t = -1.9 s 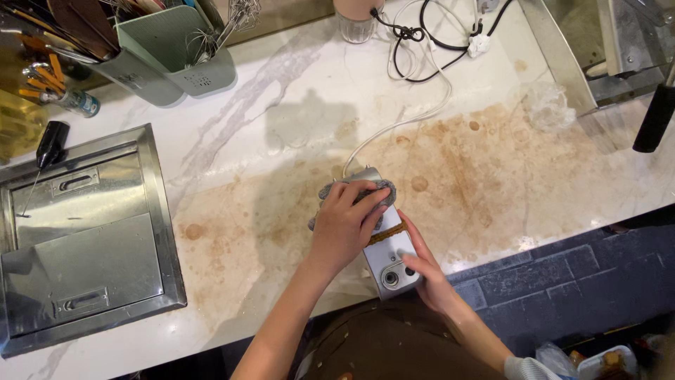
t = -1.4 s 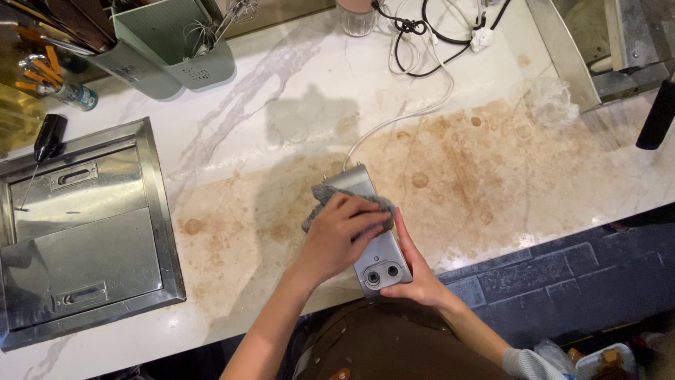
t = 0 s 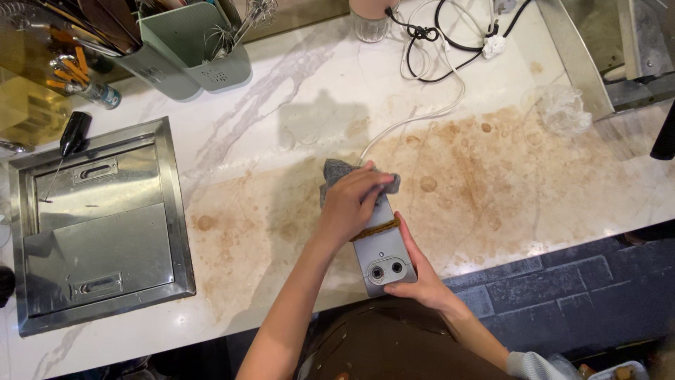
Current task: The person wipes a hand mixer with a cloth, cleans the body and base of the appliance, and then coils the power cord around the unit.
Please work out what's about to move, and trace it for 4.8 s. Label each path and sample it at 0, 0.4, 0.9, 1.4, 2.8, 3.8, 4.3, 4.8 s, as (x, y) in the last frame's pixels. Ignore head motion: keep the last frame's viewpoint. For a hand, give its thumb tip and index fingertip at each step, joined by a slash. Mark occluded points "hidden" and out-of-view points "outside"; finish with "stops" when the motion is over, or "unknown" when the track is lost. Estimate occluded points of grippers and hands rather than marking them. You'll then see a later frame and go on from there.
white hand mixer: (377, 234) (384, 246) (368, 232) (381, 238) (366, 202) (365, 200) (367, 203) (361, 205)
gray cleaning cloth: (350, 179) (354, 202) (356, 173) (338, 192) (327, 263) (323, 258) (339, 259) (331, 248)
left hand: (379, 190)/(388, 180) (382, 223)/(396, 210) (362, 164)/(363, 165) (367, 206)/(376, 184) (366, 255)/(366, 237) (364, 256)/(363, 239) (379, 264)/(380, 243) (381, 259)/(385, 245)
right hand: (385, 294)/(398, 218) (388, 296)/(399, 220) (384, 295)/(393, 219) (384, 295)/(395, 217) (376, 259)/(393, 188) (376, 261)/(393, 187) (378, 262)/(396, 190) (376, 264)/(392, 192)

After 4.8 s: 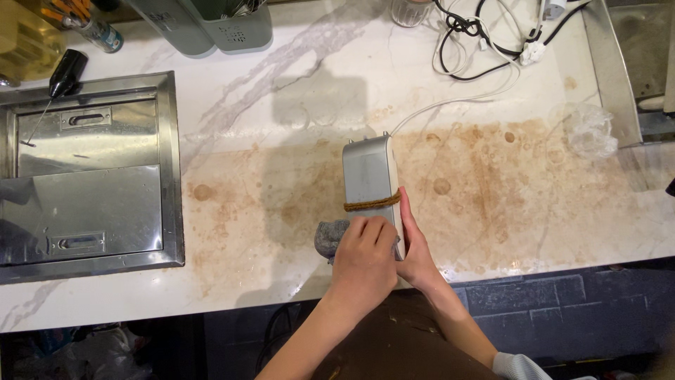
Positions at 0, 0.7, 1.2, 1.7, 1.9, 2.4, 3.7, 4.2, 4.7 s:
white hand mixer: (371, 195) (377, 194) (381, 192) stops
gray cleaning cloth: (337, 237) (348, 237) (352, 266) (324, 258) (318, 255) (330, 247) (339, 237) (318, 244) (362, 276)
left hand: (388, 256)/(394, 243) (356, 229)/(357, 222) (363, 253)/(356, 247) (371, 257)/(366, 247) (371, 254)/(369, 245) (375, 254)/(373, 244) (388, 249)/(388, 238) (365, 237)/(362, 229) (376, 269)/(370, 261)

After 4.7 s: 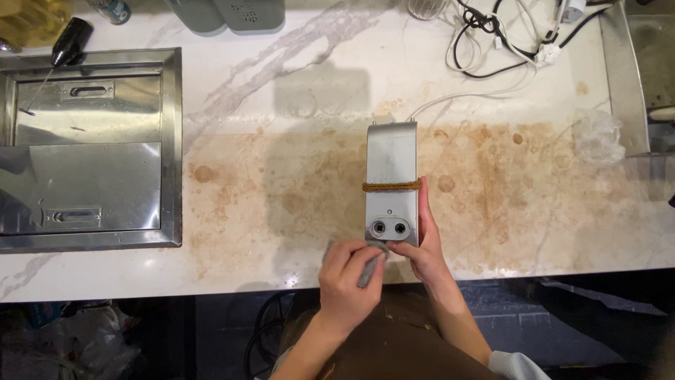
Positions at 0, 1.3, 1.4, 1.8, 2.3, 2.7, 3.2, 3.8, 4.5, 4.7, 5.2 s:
white hand mixer: (391, 184) (395, 184) (392, 184) (397, 177) (396, 188) (396, 188) (398, 188) (394, 186) (391, 205) (392, 208) (396, 215)
gray cleaning cloth: (367, 264) (346, 235) (354, 230) (390, 211) (350, 154) (409, 119) (368, 164) (370, 228) (323, 208) (341, 182) (366, 179)
left hand: (381, 258)/(376, 250) (394, 250)/(396, 236) (403, 251)/(408, 235) (404, 215)/(407, 203) (386, 168)/(391, 154) (415, 119)/(421, 116) (360, 153)/(370, 133) (358, 222)/(360, 201) (315, 203)/(315, 185) (358, 196)/(365, 181) (386, 201)/(396, 196)
right hand: (390, 248)/(421, 179) (399, 249)/(423, 179) (395, 243)/(423, 179) (399, 250)/(424, 180) (393, 253)/(423, 180) (397, 254)/(424, 182) (400, 250)/(427, 180) (397, 248)/(425, 178) (376, 257)/(401, 195) (378, 261)/(402, 198) (374, 265)/(410, 202)

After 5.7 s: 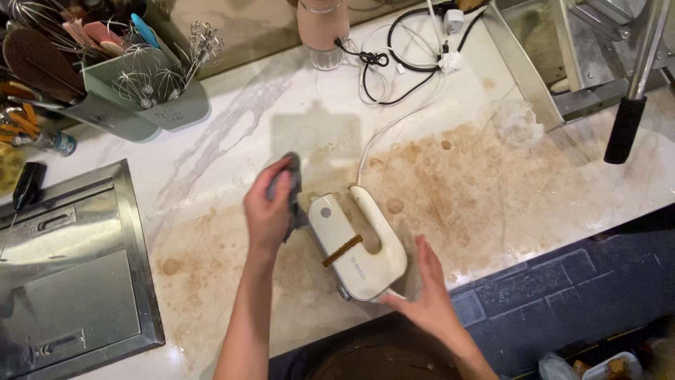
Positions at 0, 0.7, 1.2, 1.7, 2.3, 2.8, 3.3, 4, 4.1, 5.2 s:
white hand mixer: (356, 247) (335, 252) (338, 256) (340, 261) (343, 260) (334, 255) (336, 245) (344, 256) (342, 257) (331, 252)
gray cleaning cloth: (289, 193) (262, 230) (299, 177) (304, 206) (320, 246) (348, 214) (243, 153) (346, 210) (350, 221) (350, 250)
left hand: (286, 177)/(288, 163) (263, 229)/(255, 199) (301, 178)/(295, 162) (306, 217)/(304, 201) (317, 253)/(321, 229) (344, 201)/(334, 191) (236, 140)/(198, 131) (331, 194)/(333, 182) (335, 204)/(339, 193) (329, 222)/(352, 222)
right hand: (380, 303)/(413, 238) (367, 259)/(381, 246) (360, 264)/(378, 243) (358, 273)/(375, 254) (363, 267)/(379, 248) (367, 264)/(381, 245) (367, 258)/(381, 244) (361, 264)/(371, 238) (362, 262)/(373, 237) (356, 268)/(362, 239)

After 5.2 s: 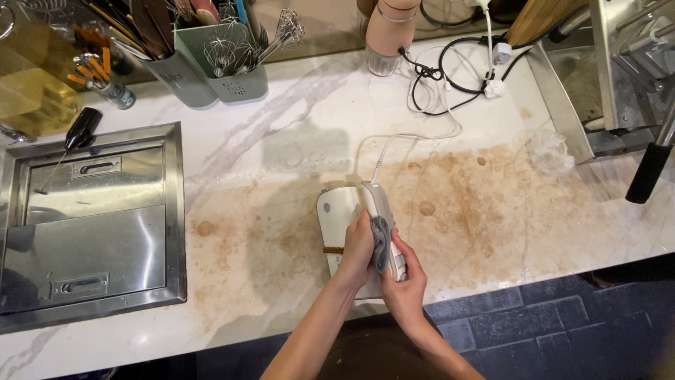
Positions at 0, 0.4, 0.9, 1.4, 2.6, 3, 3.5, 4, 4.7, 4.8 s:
white hand mixer: (364, 239) (366, 240) (367, 231) (388, 239) (436, 270) (425, 275) (460, 310) (503, 267) (491, 243) (491, 243)
gray cleaning cloth: (380, 242) (366, 201) (352, 248) (371, 254) (378, 220) (365, 225) (277, 184) (357, 184) (441, 230) (426, 228)
white mixer power cord: (401, 136) (401, 136) (401, 136) (401, 136) (371, 196) (352, 193) (330, 224) (399, 178) (405, 179) (393, 184)
left hand: (365, 211)/(385, 217) (372, 172)/(364, 172) (347, 207)/(362, 213) (377, 219)/(379, 221) (369, 203)/(372, 194) (381, 207)/(376, 210) (253, 149)/(270, 154) (309, 162)/(366, 148) (435, 191)/(445, 213) (419, 185)/(432, 205)
right hand: (383, 258)/(394, 233) (373, 259)/(387, 231) (366, 266)/(386, 231) (381, 267)/(399, 244) (447, 307)/(452, 275) (432, 311)/(438, 277) (486, 351)/(478, 313) (525, 302)/(538, 269) (445, 257)/(457, 205) (422, 245)/(441, 190)

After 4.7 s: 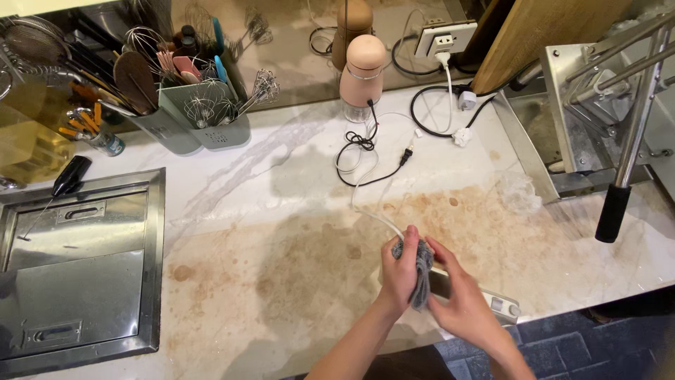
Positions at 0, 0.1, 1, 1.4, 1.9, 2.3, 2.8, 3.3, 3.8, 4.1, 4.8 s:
gray cleaning cloth: (418, 268) (403, 266) (271, 166) (297, 204) (317, 248) (300, 218) (301, 184) (334, 207) (323, 201) (343, 245) (315, 220)
white mixer power cord: (380, 218) (369, 223) (339, 206) (364, 197) (388, 232) (344, 254) (338, 266) (359, 230) (342, 218) (379, 203) (330, 263)
left hand: (409, 229)/(421, 250) (394, 224)/(408, 243) (236, 121)/(272, 138) (249, 155)/(293, 168) (282, 212)/(323, 223) (267, 184)/(307, 181) (269, 153)/(308, 151) (305, 170)/(344, 168) (302, 179)/(334, 159) (326, 213)/(364, 209) (281, 172)/(312, 177)
right hand: (424, 295)/(432, 242) (401, 283)/(415, 227) (393, 270)/(390, 243) (387, 274)/(395, 233) (336, 263)/(343, 214) (364, 268)/(366, 243) (393, 317)/(393, 295) (357, 255)/(343, 254) (339, 272)/(335, 283) (375, 241)/(366, 251) (356, 319)/(362, 319)

